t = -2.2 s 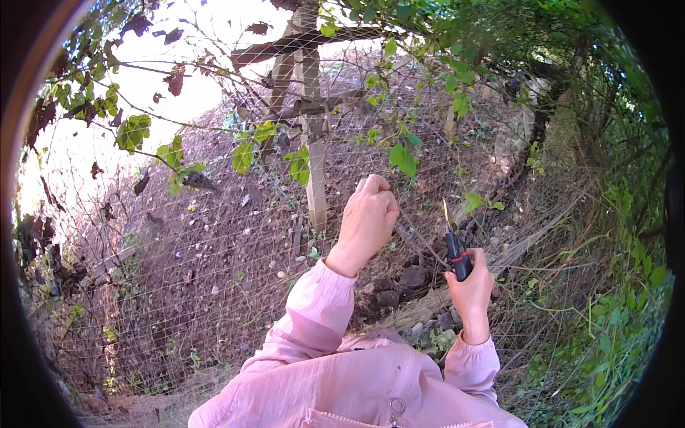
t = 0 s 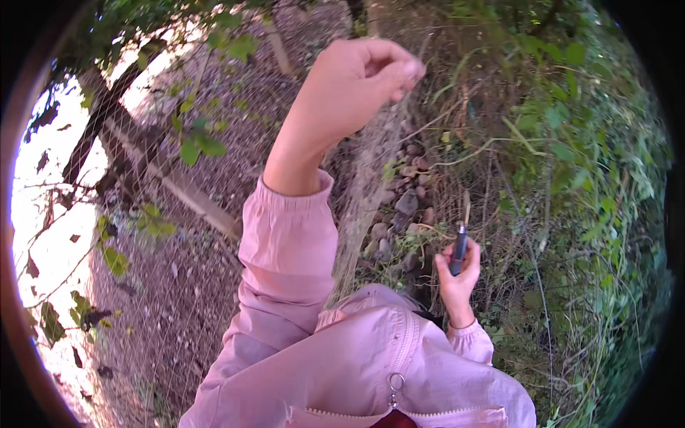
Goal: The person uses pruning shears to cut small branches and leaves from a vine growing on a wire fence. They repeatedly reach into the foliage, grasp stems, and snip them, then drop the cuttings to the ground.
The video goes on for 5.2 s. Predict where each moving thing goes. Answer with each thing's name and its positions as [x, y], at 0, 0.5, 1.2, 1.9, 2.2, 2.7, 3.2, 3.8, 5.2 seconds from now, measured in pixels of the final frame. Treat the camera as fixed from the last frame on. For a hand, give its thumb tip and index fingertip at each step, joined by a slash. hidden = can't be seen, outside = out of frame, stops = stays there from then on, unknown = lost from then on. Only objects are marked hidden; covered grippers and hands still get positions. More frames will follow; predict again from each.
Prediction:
black and red pruning shears: [460, 241] [435, 235] [376, 192] [426, 207] [455, 213] [455, 231] [520, 238] [604, 319] [576, 295]
tangle of leafy green vines: [519, 144] [519, 144] [519, 144] [519, 144] [519, 144] [519, 144] [551, 121] [615, 168] [567, 146]
left hand: [424, 72]/[427, 73] [328, 147]/[324, 147] [307, 172]/[305, 161] [483, 118]/[449, 73] [526, 101]/[494, 92] [554, 146]/[535, 139] [586, 107]/[577, 101] [637, 151]/[636, 145] [545, 129]/[549, 130]
right hand: [437, 256]/[458, 239] [416, 252]/[431, 232] [364, 222]/[370, 190] [399, 238]/[418, 202] [421, 240]/[446, 207] [423, 257]/[452, 226] [477, 263]/[511, 234] [557, 326]/[590, 302] [531, 314]/[558, 292]

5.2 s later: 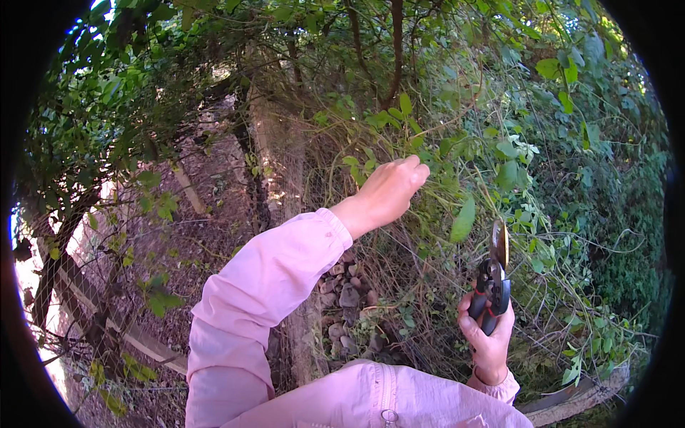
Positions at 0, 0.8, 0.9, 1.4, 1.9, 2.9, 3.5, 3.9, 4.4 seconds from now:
black and red pruning shears: [493, 280] [558, 314] [556, 339] [521, 214] [524, 195] [483, 98] [478, 75] [488, 139] [452, 165]
tangle of leafy green vines: [439, 182] [465, 162] [462, 164] [460, 167] [465, 187] [459, 211] [455, 211] [453, 221] [446, 228]
left hand: [408, 187]/[410, 186] [457, 117]/[452, 114] [459, 118]/[454, 115] [457, 124]/[450, 122] [456, 171]/[449, 172] [443, 207]/[447, 208] [445, 208]/[446, 208] [442, 213]/[443, 212] [436, 222]/[438, 219]
right hand: [462, 318]/[479, 289] [528, 358]/[554, 311] [535, 368]/[560, 328] [556, 240]/[548, 207] [538, 205]/[538, 199] [490, 121]/[500, 111] [479, 90]/[490, 86] [490, 156]/[499, 153] [454, 185]/[460, 182]

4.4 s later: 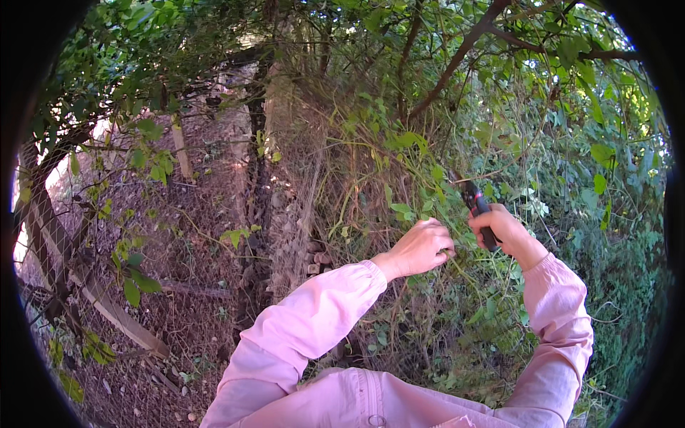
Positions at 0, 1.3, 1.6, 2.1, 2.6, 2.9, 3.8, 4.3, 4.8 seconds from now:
black and red pruning shears: [475, 203] [575, 124] [572, 130] [567, 189] [524, 209] [581, 232] [604, 276] [606, 270] [516, 193]
tangle of leafy green vines: [460, 265] [488, 259] stops
left hand: [446, 254]/[447, 252] [474, 193]/[478, 169] [458, 182]/[458, 175] [467, 217]/[469, 210] [507, 240]/[510, 220] [511, 283]/[529, 242] [475, 263]/[476, 238] [449, 226]/[450, 198] [412, 175]/[391, 146]
right hand: [471, 223]/[477, 222] [586, 172]/[594, 131] [580, 169]/[588, 146] [560, 225]/[569, 203] [521, 241]/[534, 222] [574, 260]/[580, 253] [604, 298]/[606, 290] [604, 298]/[607, 272] [529, 223]/[531, 192]

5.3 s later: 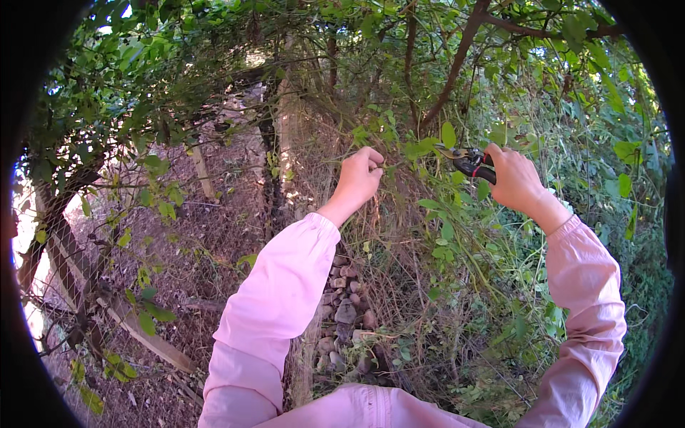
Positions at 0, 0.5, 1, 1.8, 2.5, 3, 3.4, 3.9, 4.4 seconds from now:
black and red pruning shears: [471, 164] [484, 159] [606, 257] [476, 195] [566, 200] [574, 245] [629, 292] hidden [512, 182]
tangle of leafy green vines: [439, 214] [440, 196] [500, 192] [484, 252] [472, 248] stops
left hand: [380, 171]/[379, 159] [415, 94]/[413, 90] [550, 202]/[557, 205] [529, 301]/[535, 295] [521, 322]/[539, 282] [507, 317]/[513, 290] [500, 325]/[506, 294] stops
right hand: [499, 180]/[494, 159] [508, 181]/[505, 154] [620, 289]/[625, 254] [486, 220]/[498, 209] [578, 221]/[579, 205] [587, 264]/[588, 249] [635, 319]/[636, 305] unknown

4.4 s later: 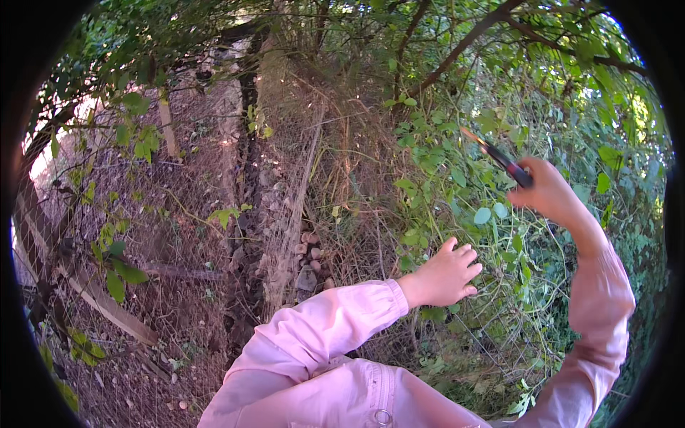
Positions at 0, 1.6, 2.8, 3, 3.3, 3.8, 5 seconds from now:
black and red pruning shears: [501, 160] [436, 107] [421, 124] [414, 111] [429, 99] [448, 90] [440, 62]
left hand: [472, 293]/[478, 267] [473, 314]/[476, 276] [468, 304]/[473, 286] [472, 309]/[476, 285] [473, 311]/[474, 283] [467, 312]/[469, 286] [461, 307]/[460, 298]
right hand: [514, 195]/[521, 177] [441, 111]/[447, 104] [428, 127]/[434, 121] [416, 122]/[423, 122] [423, 90]/[422, 101] [448, 78]/[441, 84] [437, 52]/[431, 58]

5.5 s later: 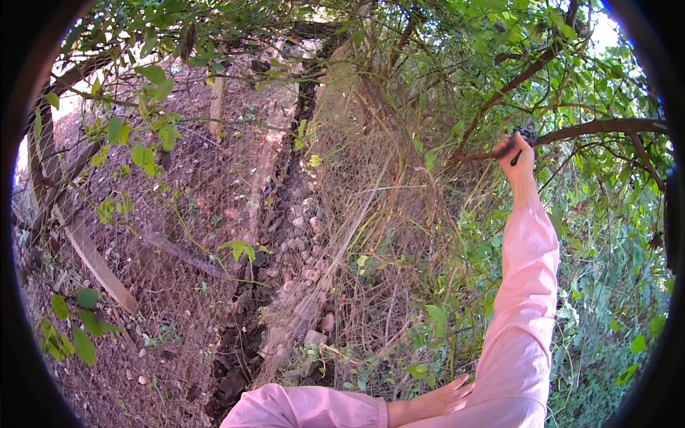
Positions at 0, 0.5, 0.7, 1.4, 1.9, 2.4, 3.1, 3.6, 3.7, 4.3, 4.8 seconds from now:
black and red pruning shears: [516, 144] [503, 126] [505, 122] [490, 125] [503, 117] [483, 128] [393, 292] [460, 252] [417, 269] [336, 250] [295, 113]
left hand: [454, 406]/[460, 397] [453, 404]/[462, 394] [447, 403]/[457, 393] [441, 405]/[454, 394] [443, 402]/[458, 391] [472, 424]/[488, 410] [410, 346]/[417, 327] [390, 356]/[392, 345] [355, 327]/[361, 313] [208, 215]/[183, 201] [206, 210]/[201, 209]
right hand: [518, 131]/[512, 136] [509, 120]/[492, 121] [512, 117]/[498, 116] [476, 130]/[478, 135] [495, 126]/[498, 132] [467, 120]/[478, 133] [412, 361]/[408, 342] [439, 312]/[439, 290] [409, 321]/[410, 300] [333, 288]/[343, 278] [284, 138]/[293, 147]

